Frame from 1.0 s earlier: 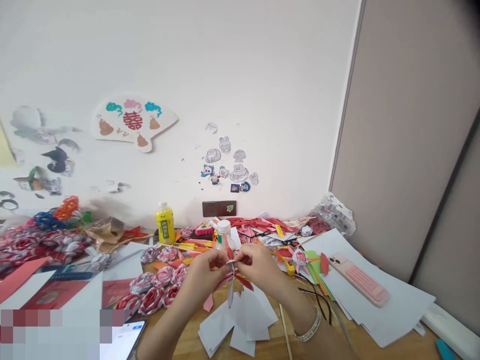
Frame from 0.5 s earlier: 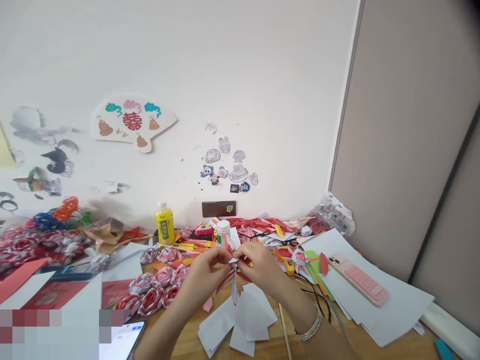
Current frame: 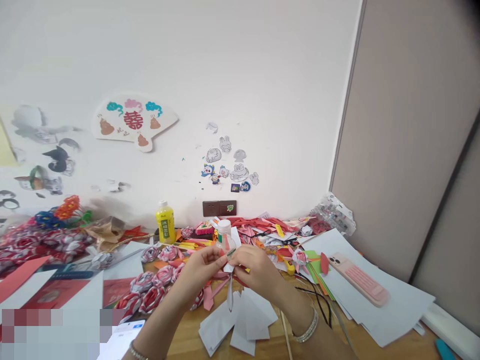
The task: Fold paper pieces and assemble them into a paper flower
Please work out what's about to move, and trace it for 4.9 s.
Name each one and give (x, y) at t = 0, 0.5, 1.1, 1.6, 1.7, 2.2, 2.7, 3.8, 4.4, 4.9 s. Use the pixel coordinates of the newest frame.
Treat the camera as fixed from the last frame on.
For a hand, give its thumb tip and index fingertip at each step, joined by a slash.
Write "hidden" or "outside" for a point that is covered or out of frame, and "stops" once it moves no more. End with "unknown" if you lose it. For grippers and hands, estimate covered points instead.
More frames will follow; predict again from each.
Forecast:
red and white paper strip flower: (229, 268) (229, 269) (228, 268) (229, 270) (229, 270) (230, 262) (237, 256) (233, 256) (235, 262) (235, 264)
right hand: (235, 264)/(231, 273) (235, 268)/(222, 269) (232, 270)/(223, 269) (231, 271)/(224, 278) (231, 270)/(223, 275) (236, 262)/(231, 253) (242, 246)/(241, 248) (237, 260)/(239, 253) (234, 265)/(239, 258) (234, 262)/(240, 258)

